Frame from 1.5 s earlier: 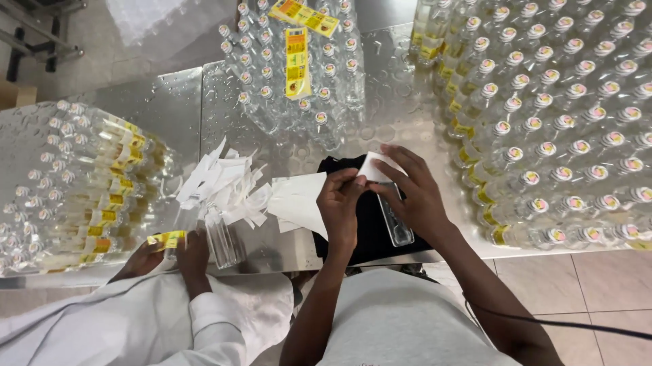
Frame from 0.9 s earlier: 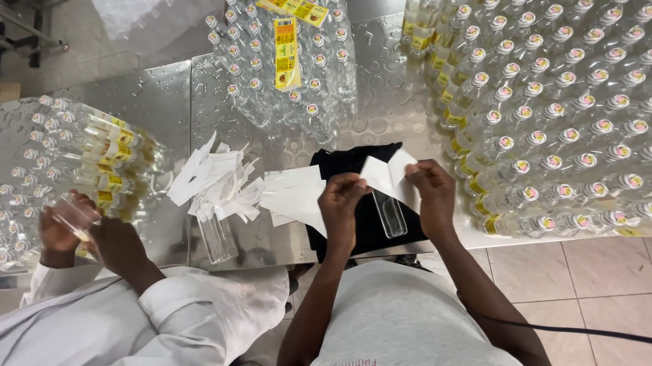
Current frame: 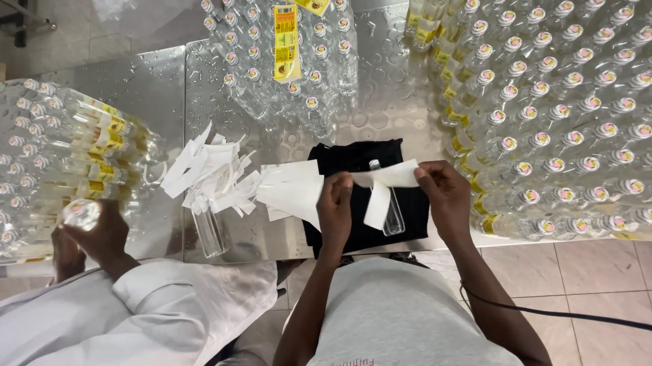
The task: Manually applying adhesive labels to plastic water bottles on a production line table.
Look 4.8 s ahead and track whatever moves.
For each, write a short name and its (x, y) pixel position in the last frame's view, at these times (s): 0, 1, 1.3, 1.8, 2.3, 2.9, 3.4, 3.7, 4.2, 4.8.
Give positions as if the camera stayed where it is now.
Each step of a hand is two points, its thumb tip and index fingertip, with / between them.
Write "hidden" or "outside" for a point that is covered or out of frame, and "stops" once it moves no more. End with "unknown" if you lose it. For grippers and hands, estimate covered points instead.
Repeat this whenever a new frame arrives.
clear plastic bottle: (387, 201) (387, 201) (387, 201) (387, 201) (387, 201) (387, 201) (387, 201) (387, 201) (373, 187) (353, 182)
yellow adhesive label: (392, 176) (374, 185) (416, 182) (381, 190) (380, 199) (389, 219) (388, 222) (388, 221) (391, 209) (384, 199)
white backing paper strip: (375, 198) (301, 188) (274, 186) (282, 189) stops
left hand: (348, 184)/(346, 174) (269, 186)/(273, 182) (255, 181)/(234, 180) (378, 198)/(367, 182) (366, 200)/(363, 197) (376, 223)/(371, 223) (376, 224)/(369, 224) (380, 223)/(372, 222) (370, 210)/(349, 202) (359, 165)/(338, 162)
right hand: (419, 169)/(417, 170) (412, 181)/(409, 179) (432, 179)/(425, 175) (397, 190)/(389, 177) (405, 203)/(403, 199) (403, 209)/(406, 211) (401, 210)/(405, 213) (395, 213)/(403, 214) (388, 217)/(413, 188) (366, 207)/(385, 173)

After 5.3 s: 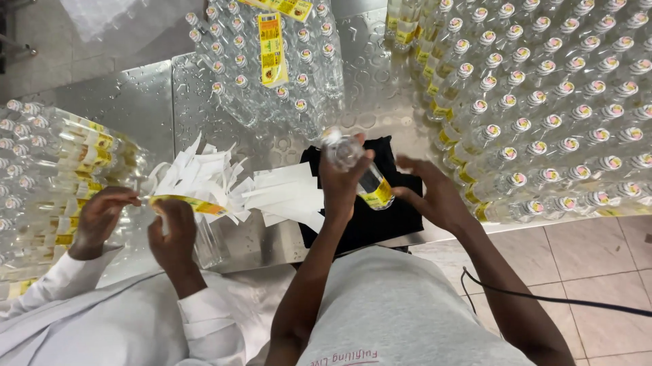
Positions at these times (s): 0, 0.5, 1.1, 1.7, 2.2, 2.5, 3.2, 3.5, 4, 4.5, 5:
clear plastic bottle: (359, 171) (435, 138) (406, 166) (408, 36) (404, 23) hidden hidden hidden hidden hidden hidden
yellow adhesive label: (377, 194) (386, 158) (389, 193) (406, 54) (399, 43) hidden hidden hidden hidden hidden hidden
clear plastic bottle: (331, 71) (331, 71) (331, 71) (331, 71) (331, 71) (331, 71) (377, 174) (380, 192) stops
yellow adhesive label: (271, 49) (271, 49) (271, 49) (271, 49) (271, 49) (271, 49) (293, 89) (334, 127) (366, 159) (378, 164) (337, 166)
white backing paper strip: hidden hidden hidden hidden hidden hidden (294, 92) (335, 128) (364, 160) (367, 170) (358, 185)
left hand: (374, 152)/(350, 135) (402, 189)/(387, 159) (416, 206)/(392, 162) (349, 183)/(340, 172) (304, 128)/(306, 122) (274, 87)/(269, 72) (268, 112)/(253, 103) (302, 146)/(289, 133) (351, 172)/(346, 165) (355, 175)/(336, 162) (318, 159)/(299, 151)
right hand: (391, 191)/(399, 159) (410, 155)/(437, 133) (409, 177)/(415, 124) (401, 42)/(411, 8) (416, 25)/outside (333, 77)/(330, 43) (360, 150)/(371, 140) (360, 176)/(372, 163) (355, 174)/(355, 149) (393, 156)/(392, 157) (404, 160)/(405, 155)

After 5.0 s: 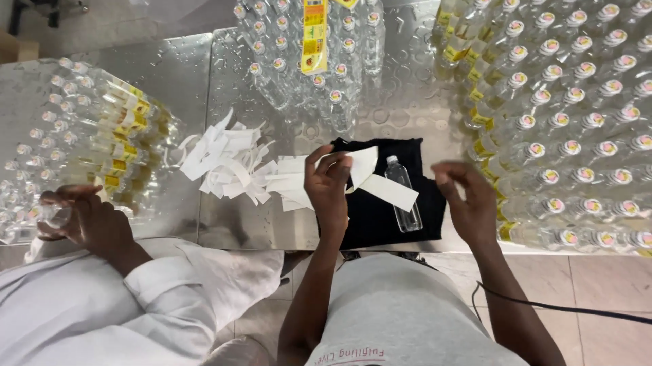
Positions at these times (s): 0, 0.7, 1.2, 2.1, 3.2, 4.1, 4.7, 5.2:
yellow adhesive label: (365, 168) (397, 174) (371, 203) (366, 178) (428, 177) (383, 184) (379, 188) (406, 196)
white backing paper strip: (383, 189) (396, 172) (359, 197) (301, 181) (309, 178) stops
left hand: (347, 159)/(329, 147) (384, 203)/(380, 171) (344, 181)/(359, 173) (272, 171)/(284, 163) (329, 255)/(357, 253) (380, 202)/(370, 185) (366, 199)/(364, 190) (393, 202)/(393, 197)
right hand: (436, 173)/(437, 167) (409, 170)/(410, 169) (369, 191)/(369, 184) (398, 175)/(393, 173) (441, 174)/(436, 171) (439, 330)/(389, 308) (458, 320)/(416, 304) (431, 216)/(423, 206)

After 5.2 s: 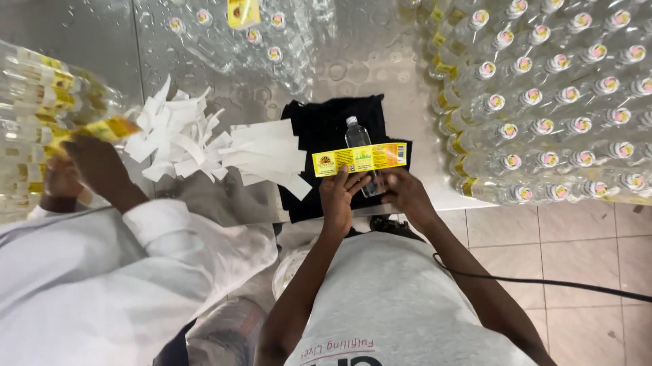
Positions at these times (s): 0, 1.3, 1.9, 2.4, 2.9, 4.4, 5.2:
clear plastic bottle: (363, 153) (363, 153) (363, 153) (355, 149) (306, 153) (432, 102) (384, 87)
yellow adhesive label: (360, 159) (367, 182) (368, 180) (363, 173) (345, 154) (371, 118) (365, 119)
left hand: (346, 167)/(348, 160) (359, 185)/(352, 186) (362, 182)/(357, 184) (358, 177)/(351, 178) (289, 130)/(275, 125) (374, 153)/(355, 120) (367, 136)/(341, 91)
right hand: (387, 178)/(381, 167) (379, 172)/(383, 172) (376, 174)/(382, 174) (363, 170)/(385, 162) (337, 180)/(376, 140) (392, 119)/(418, 91) (371, 86)/(399, 29)

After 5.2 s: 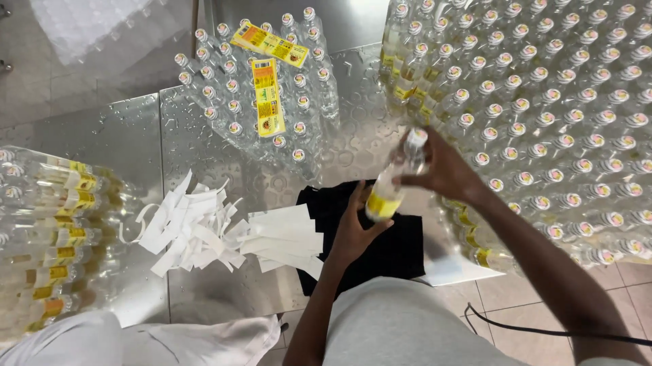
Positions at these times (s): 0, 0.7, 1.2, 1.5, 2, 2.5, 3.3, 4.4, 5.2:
clear plastic bottle: (397, 177) (411, 78) hidden hidden hidden hidden hidden hidden hidden
yellow adhesive label: (382, 204) (404, 97) hidden hidden hidden hidden hidden hidden hidden
clear plastic bottle: (327, 96) (327, 96) (327, 89) (350, 114) (372, 227) (373, 238) stops
yellow adhesive label: (268, 98) (268, 98) (268, 98) (269, 96) (308, 158) (354, 246) (364, 233) (389, 221) (363, 226)
white backing paper strip: hidden hidden hidden hidden (308, 159) (353, 253) (366, 241) (377, 258) (325, 233)
left hand: (392, 224)/(360, 183) (297, 190)/(293, 181) (269, 140)/(262, 125) (269, 133)/(267, 126) (275, 189)/(267, 182) (311, 230)/(302, 217) (360, 241)/(351, 229) (343, 240)/(338, 231) (306, 224)/(312, 215)
right hand: (393, 183)/(410, 136) (412, 92)/(421, 58) (321, 102)/(320, 71) (342, 124)/(356, 96) (348, 212)/(362, 192) (408, 219)/(391, 212) (365, 241)/(364, 228) (414, 218)/(411, 219) (386, 232)/(381, 228)

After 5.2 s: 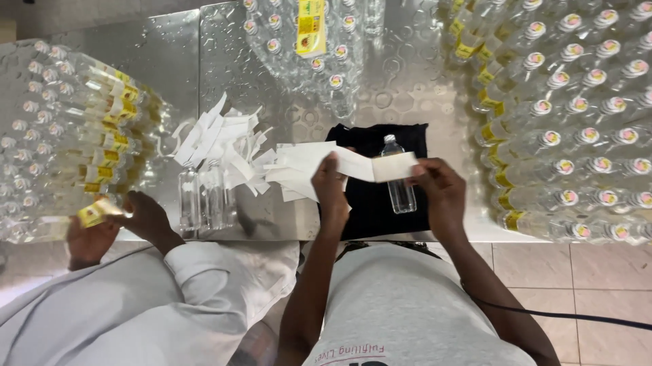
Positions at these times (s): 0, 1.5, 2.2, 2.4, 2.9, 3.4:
yellow adhesive label: (393, 167) (309, 177) (357, 180) (376, 178) (396, 188) (397, 191)
white backing paper strip: (354, 165) (302, 163) stops
left hand: (335, 155)/(343, 148) (294, 187)/(278, 182) (342, 189)/(332, 182) (360, 185)/(354, 181) (381, 190)/(375, 190) (381, 193)/(376, 193)
right hand: (418, 167)/(413, 163) (389, 176)/(414, 147) (390, 181)/(401, 152) (388, 203)/(394, 188) (410, 184)/(415, 187) (411, 188)/(415, 189)

